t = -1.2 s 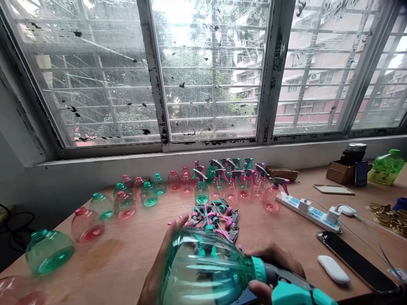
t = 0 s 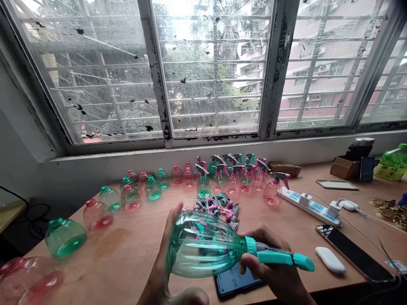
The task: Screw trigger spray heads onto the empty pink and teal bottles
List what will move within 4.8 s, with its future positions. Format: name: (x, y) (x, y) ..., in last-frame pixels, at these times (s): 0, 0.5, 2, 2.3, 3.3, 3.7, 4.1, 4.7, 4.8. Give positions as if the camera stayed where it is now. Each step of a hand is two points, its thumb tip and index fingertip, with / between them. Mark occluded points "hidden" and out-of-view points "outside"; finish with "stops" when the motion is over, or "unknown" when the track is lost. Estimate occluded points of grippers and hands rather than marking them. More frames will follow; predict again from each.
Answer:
teal translucent bottle: (205, 244) (207, 249) (203, 248) (207, 246) (208, 245) (210, 248) (214, 256) (214, 246) (214, 245)
teal and grey trigger spray head: (277, 255) (284, 259) (275, 250) (276, 242) (273, 240) (280, 242) (295, 250) (286, 244) (287, 245)
left hand: (210, 281)/(175, 210) (211, 288)/(181, 214) (204, 276)/(171, 213) (203, 264)/(178, 213) (204, 269)/(170, 215) (207, 270)/(171, 215) (203, 275)/(171, 226) (217, 278)/(180, 212) (216, 280)/(183, 211)
right hand: (236, 255)/(241, 245) (239, 257)/(245, 243) (241, 253)/(240, 241) (243, 243)/(242, 237) (240, 239)/(241, 233) (246, 241)/(244, 234) (253, 249)/(250, 240) (248, 242)/(248, 233) (250, 242)/(249, 234)

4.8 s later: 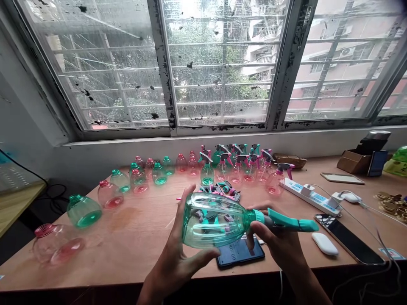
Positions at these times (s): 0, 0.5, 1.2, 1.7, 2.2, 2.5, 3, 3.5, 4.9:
teal translucent bottle: (215, 220) (213, 219) (216, 226) (214, 233) (214, 229) (213, 228) (213, 225) (213, 226) (216, 221)
teal and grey trigger spray head: (283, 222) (278, 222) (285, 225) (291, 238) (289, 233) (288, 233) (287, 232) (287, 232) (284, 225)
left hand: (216, 248)/(188, 190) (212, 242)/(185, 189) (216, 257)/(173, 197) (215, 255)/(177, 201) (209, 246)/(177, 201) (216, 261)/(178, 195) (216, 250)/(181, 193) (217, 245)/(181, 195) (217, 240)/(185, 192)
right hand: (248, 219)/(248, 213) (245, 218)/(246, 214) (251, 221)/(249, 215) (253, 229)/(251, 219) (256, 227)/(249, 217) (254, 225)/(249, 217) (252, 223)/(249, 215) (252, 223)/(249, 214) (252, 218)/(251, 216)

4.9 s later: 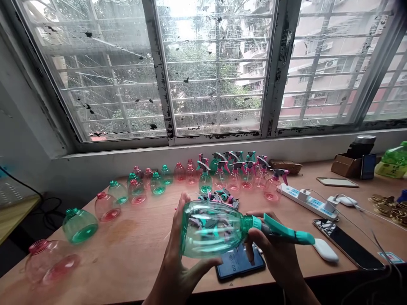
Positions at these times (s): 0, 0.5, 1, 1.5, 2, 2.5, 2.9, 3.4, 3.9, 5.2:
teal translucent bottle: (214, 229) (215, 228) (210, 238) (213, 238) (211, 237) (210, 230) (209, 236) (210, 233) (208, 232) (208, 230)
left hand: (216, 248)/(183, 201) (211, 247)/(182, 204) (207, 254)/(175, 211) (209, 261)/(178, 212) (215, 268)/(174, 207) (213, 259)/(179, 202) (214, 267)/(173, 202) (215, 267)/(180, 202) (210, 261)/(180, 203) (216, 263)/(179, 203)
right hand: (248, 225)/(248, 223) (248, 222)/(245, 220) (246, 229)/(242, 226) (249, 226)/(245, 222) (247, 227)/(245, 222) (245, 228)/(244, 222) (245, 230)/(244, 223) (245, 229)/(245, 223) (244, 231)/(245, 224) (242, 231)/(242, 224)

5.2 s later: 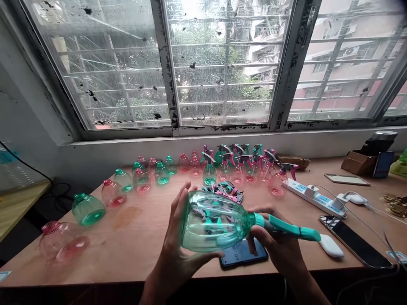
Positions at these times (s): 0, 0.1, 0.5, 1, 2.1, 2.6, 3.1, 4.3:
teal translucent bottle: (215, 221) (221, 226) (224, 221) (227, 222) (215, 238) (214, 230) (216, 223) (223, 208)
teal and grey trigger spray head: (282, 227) (286, 223) (290, 221) (302, 225) (319, 267) (295, 231) (286, 219) (275, 202)
left hand: (222, 253)/(186, 193) (215, 243)/(189, 201) (215, 243)/(191, 198) (217, 250)/(188, 205) (218, 284)/(183, 199) (222, 272)/(185, 194) (208, 245)/(183, 200) (196, 227)/(199, 216)
right hand: (251, 224)/(249, 216) (254, 220)/(249, 215) (257, 218)/(254, 212) (267, 223)/(261, 214) (263, 259)/(265, 234) (254, 232)/(254, 217) (256, 225)/(249, 217) (255, 204)/(253, 224)

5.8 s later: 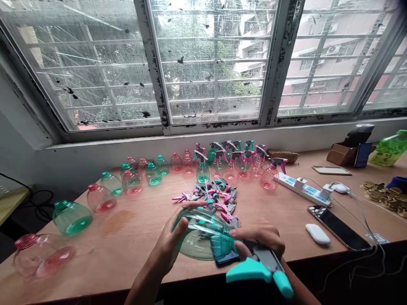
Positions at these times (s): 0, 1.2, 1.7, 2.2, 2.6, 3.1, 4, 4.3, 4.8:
teal translucent bottle: hidden (205, 222) (256, 184) (250, 179) stops
pink translucent bottle: (43, 255) (43, 255) (43, 255) (131, 223) (164, 211) (161, 200) (183, 227) (198, 230) (199, 224)
pink and grey trigger spray head: hidden hidden (231, 222) (231, 222) (231, 222) (234, 222) (312, 210) (253, 215) (253, 230)
left hand: (183, 217)/(201, 206) (203, 223)/(195, 198) unknown
right hand: (227, 244)/(232, 238) (237, 205)/(241, 209) (255, 167)/(258, 168) (251, 167)/(254, 163) (228, 203)/(229, 200) (235, 241)/(232, 221) (308, 217)/(317, 199) (250, 221)/(243, 216) (226, 237)/(226, 216)

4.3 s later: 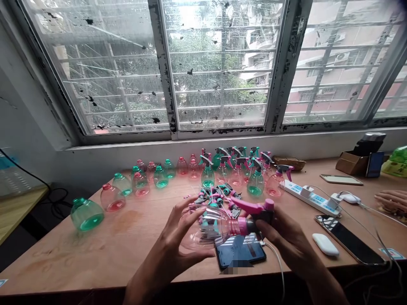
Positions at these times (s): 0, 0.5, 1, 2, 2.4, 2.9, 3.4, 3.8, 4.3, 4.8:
pink translucent bottle: (205, 229) (206, 224) (211, 217) (207, 213) (206, 211) (204, 215) (208, 212) (205, 213) (204, 211) (208, 209)
pink and grey trigger spray head: (258, 218) (257, 233) (267, 251) (270, 245) (270, 243) (270, 242) (275, 236) (265, 238) (260, 240) (267, 235)
left hand: (210, 250)/(206, 208) (210, 241)/(205, 203) (198, 218)/(197, 194) (199, 230)/(185, 205) (205, 231)/(186, 199) (190, 231)/(185, 209) (199, 231)/(186, 207) (201, 230)/(188, 198) (195, 224)/(187, 200) (199, 224)/(190, 201)
right hand: (255, 222)/(247, 218) (232, 237)/(232, 217) (234, 236)/(239, 222) (234, 236)/(240, 222) (231, 234)/(240, 221) (230, 235)/(237, 222) (237, 228)/(244, 219) (231, 230)/(239, 219) (230, 237)/(236, 218) (235, 229)/(241, 219)

